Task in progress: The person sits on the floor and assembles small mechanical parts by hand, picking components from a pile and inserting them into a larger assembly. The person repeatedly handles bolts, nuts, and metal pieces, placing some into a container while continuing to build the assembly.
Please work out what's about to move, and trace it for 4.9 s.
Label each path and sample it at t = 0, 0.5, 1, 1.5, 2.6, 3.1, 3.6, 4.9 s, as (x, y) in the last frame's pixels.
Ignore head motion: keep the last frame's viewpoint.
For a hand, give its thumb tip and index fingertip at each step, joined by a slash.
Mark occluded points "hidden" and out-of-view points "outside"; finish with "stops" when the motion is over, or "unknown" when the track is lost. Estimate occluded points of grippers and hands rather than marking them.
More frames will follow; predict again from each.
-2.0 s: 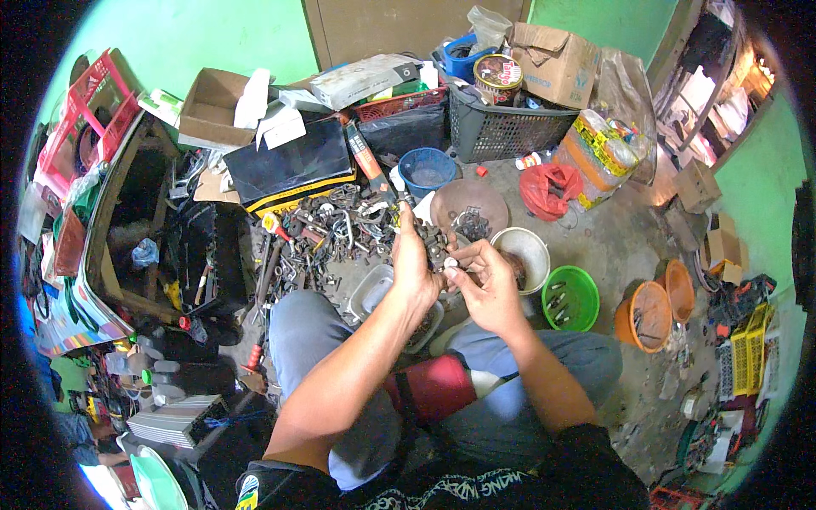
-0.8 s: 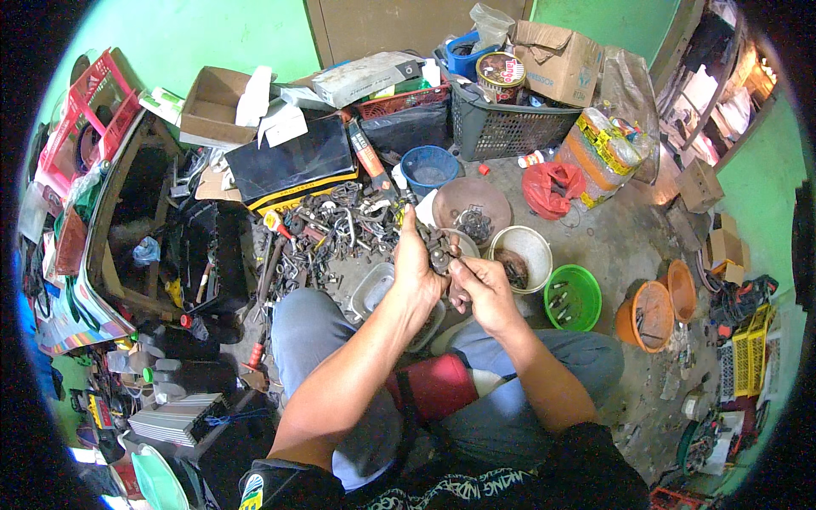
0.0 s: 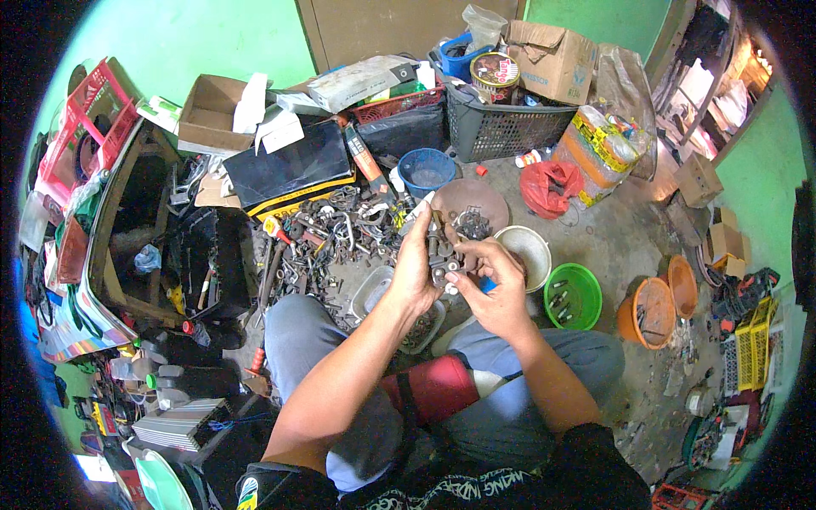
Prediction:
handful of small metal parts: (441, 259) (451, 269) (431, 258) (429, 257) (439, 261) (454, 272) (463, 277) (445, 264)
rusty round-headed bolt: hidden (465, 261) (490, 251) (503, 248) hidden hidden hidden hidden
left hand: (422, 204)/(448, 218) (446, 212)/(458, 223) (409, 202)/(423, 222) (404, 202)/(427, 221) (417, 209)/(444, 229) (450, 220)/(457, 215) (466, 218)/(469, 215) (434, 224)/(447, 229)
right hand: (454, 274)/(459, 247) (462, 266)/(466, 261) (504, 241)/(490, 245) (510, 232)/(505, 227) (466, 238)/(466, 232) (450, 257)/(465, 270) (466, 258)/(469, 268) (516, 267)/(529, 263)

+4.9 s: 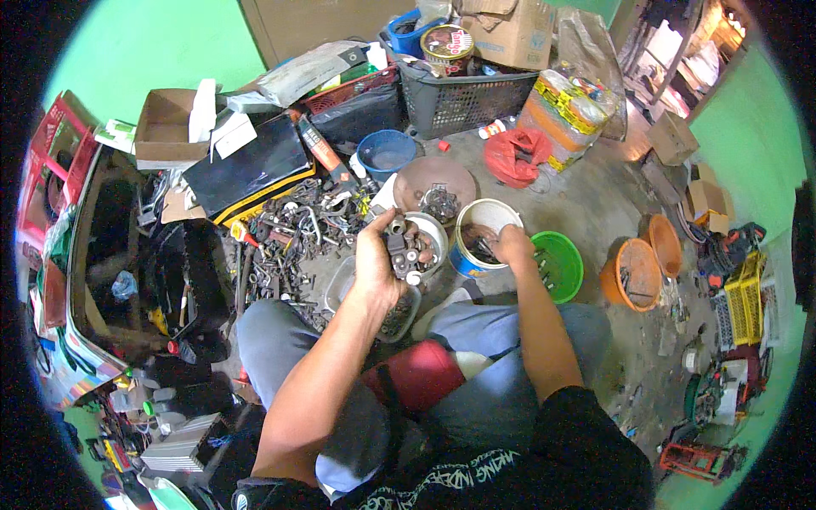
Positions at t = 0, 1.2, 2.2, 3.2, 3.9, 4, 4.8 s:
handful of small metal parts: (408, 250) (410, 260) (414, 257) (391, 255) (416, 267) (414, 267) (395, 253)
dark steel bolt: hidden hidden hidden (468, 253) (456, 236) (455, 238) (478, 227)
left hand: (391, 209)/(406, 213) (402, 213)/(425, 211) (408, 213)/(424, 218) (388, 205)/(399, 215) (434, 225)/(435, 221) (433, 229)/(433, 223) (406, 214)/(402, 207)
right hand: (489, 242)/(503, 236) (428, 269)/(426, 247) (434, 262)/(436, 245) (466, 258)/(465, 247) (450, 247)/(448, 225) (449, 247)/(448, 226) (472, 234)/(476, 215)

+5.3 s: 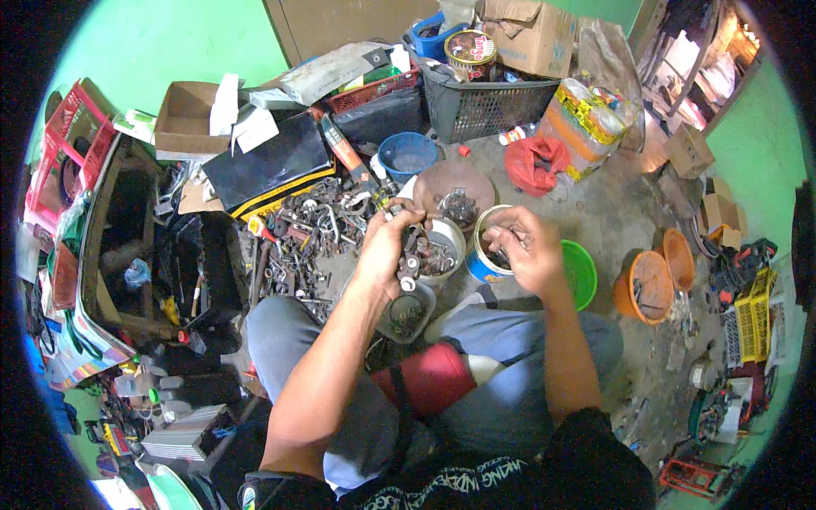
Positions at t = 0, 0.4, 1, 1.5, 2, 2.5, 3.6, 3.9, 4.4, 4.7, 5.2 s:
handful of small metal parts: (411, 252) (402, 255) (403, 263) (407, 249) (405, 251) (415, 249) (417, 252) (417, 255) (422, 259) (420, 255) (385, 240)
thin silver bolt: hidden hidden (429, 222) (488, 238) hidden hidden hidden hidden hidden hidden hidden
bolt with shiny head: hidden hidden hidden hidden hidden hidden hidden hidden hidden (452, 251) (472, 244)
left hand: (418, 213)/(417, 211) (409, 213)/(406, 212) (417, 221)/(412, 219) (402, 212)/(413, 218) (391, 218)/(402, 221) (400, 212)/(411, 209) (406, 209)/(410, 211) (412, 211)/(417, 211) (425, 213)/(421, 214) (416, 208)/(417, 211) (375, 198)/(381, 202)
right hand: (491, 232)/(491, 223) (432, 288)/(437, 279) (439, 231)/(434, 220) (479, 236)/(478, 230) (451, 236)/(451, 230) (439, 262)/(437, 241) (446, 245)/(454, 238) (431, 269)/(444, 263) (431, 257)/(439, 272) (459, 234)/(452, 268) (477, 241)/(463, 237)

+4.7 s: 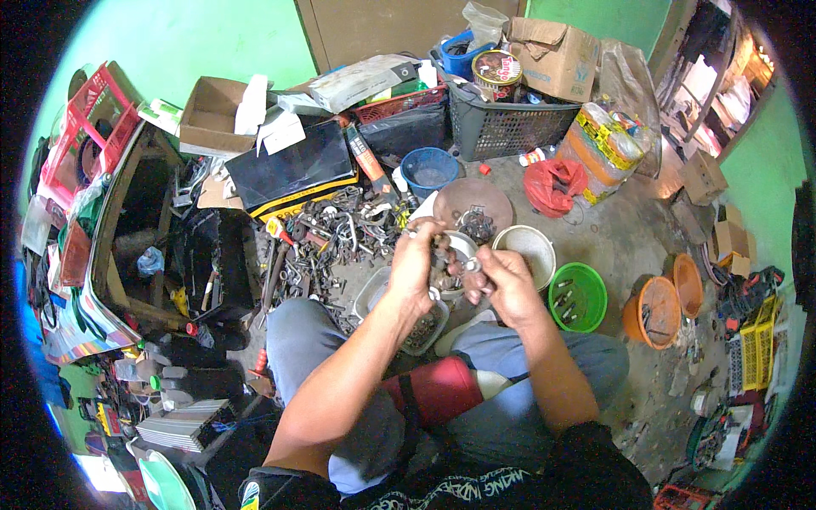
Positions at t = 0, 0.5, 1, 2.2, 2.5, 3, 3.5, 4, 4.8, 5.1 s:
handful of small metal parts: (440, 268) (408, 251) (424, 264) (448, 274) (445, 272) (424, 263) (436, 264) (446, 279) (432, 295) (394, 264)
bolt with shiny head: (472, 266) (492, 260) (538, 260) hidden hidden hidden hidden hidden hidden hidden
small metal fastener: hidden hidden hidden hidden (461, 264) (544, 224) hidden hidden hidden hidden
square metal piece: hidden hidden hidden hidden hidden hidden hidden hidden (525, 245) (551, 219)
left hand: (440, 222)/(440, 225) (400, 210)/(406, 214) (420, 224)/(425, 227) (466, 239)/(455, 228) (455, 229)/(446, 223) (429, 226)/(428, 224) (434, 227)/(447, 224) (441, 225)/(466, 250) (462, 229)/(458, 229) (397, 205)/(414, 226)
right hand: (479, 250)/(470, 283) (497, 258)/(483, 254) (531, 263)/(541, 259) (452, 276)/(456, 261) (461, 265)/(461, 257) (541, 225)/(541, 215) (519, 248)/(521, 240) (462, 280)/(455, 248) (519, 262)/(520, 237) (559, 225)/(556, 200)

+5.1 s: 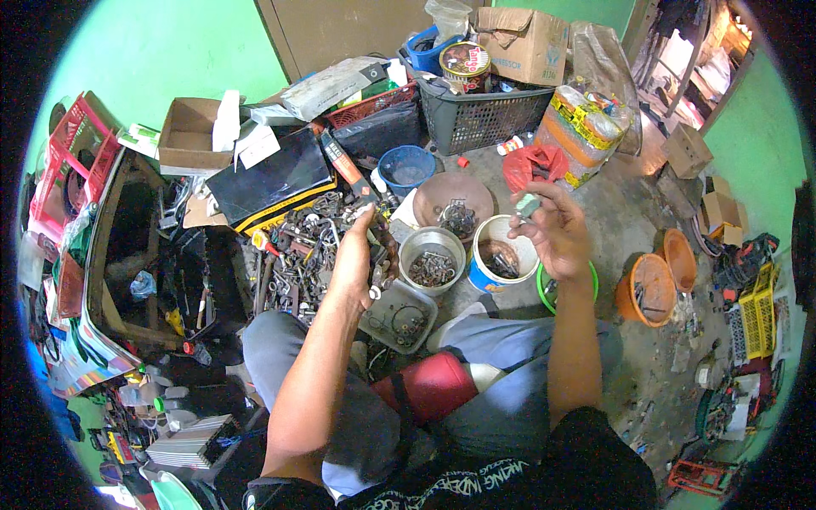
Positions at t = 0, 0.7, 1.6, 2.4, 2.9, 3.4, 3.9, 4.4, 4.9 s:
handful of small metal parts: (374, 265) (421, 272) (429, 269) (409, 260) (425, 269) (435, 274) (427, 270) (418, 267) (410, 264)
long steel bolt: hidden hidden (441, 239) (490, 222) (512, 253) hidden hidden hidden hidden
spark plug: hidden hidden hidden hidden hidden (444, 243) (449, 237) (472, 229) (586, 181)
left hand: (371, 207)/(390, 226) (423, 240)/(440, 245) (434, 234)/(454, 241) (390, 225)/(416, 226) (426, 238)/(440, 238) (447, 244)/(451, 238) (443, 230)/(453, 242) (445, 232)/(454, 247) (407, 241)/(416, 250)
right hand: (535, 212)/(530, 187) (470, 230)/(474, 226) (452, 245)/(447, 226) (501, 227)/(502, 210) (514, 258)/(517, 247) (454, 247)/(456, 246) (459, 240)/(460, 239) (500, 202)/(491, 207) (610, 170)/(599, 177)

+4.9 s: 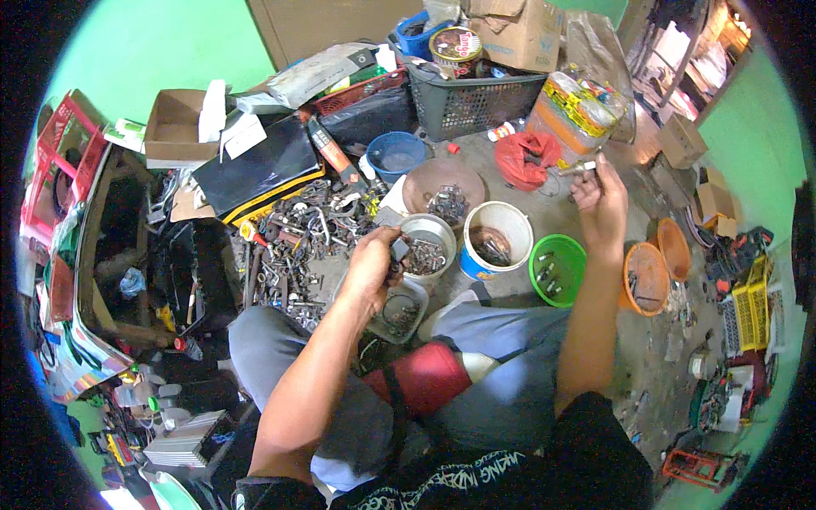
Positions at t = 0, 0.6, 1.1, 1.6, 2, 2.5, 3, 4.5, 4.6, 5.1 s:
handful of small metal parts: (398, 252) (472, 237) (472, 229) (315, 202) (218, 260) (201, 287) (225, 271) (230, 236) (246, 233) (337, 233)
spark plug: (580, 167) (547, 239) (544, 260) hidden hidden hidden hidden hidden hidden hidden
small silver nut: hidden hidden hidden hidden hidden (205, 305) (219, 271) (297, 208) (366, 184) (494, 226)
left hand: (395, 229)/(404, 238) (467, 223)/(479, 215) (469, 216)/(475, 208) (307, 198)/(309, 177) (204, 263)/(207, 237) (172, 282)/(186, 263) (195, 255)/(207, 260) (211, 223)/(221, 224) (221, 220)/(230, 223) (329, 216)/(322, 222)
right hand: (604, 156)/(593, 163) (555, 234)/(560, 231) (548, 260)/(552, 256) (494, 163)/(485, 150) (266, 245)/(250, 233) (198, 309)/(187, 278) (225, 283)/(224, 260) (294, 212)/(299, 203) (359, 190)/(365, 182) (488, 233)/(492, 222)

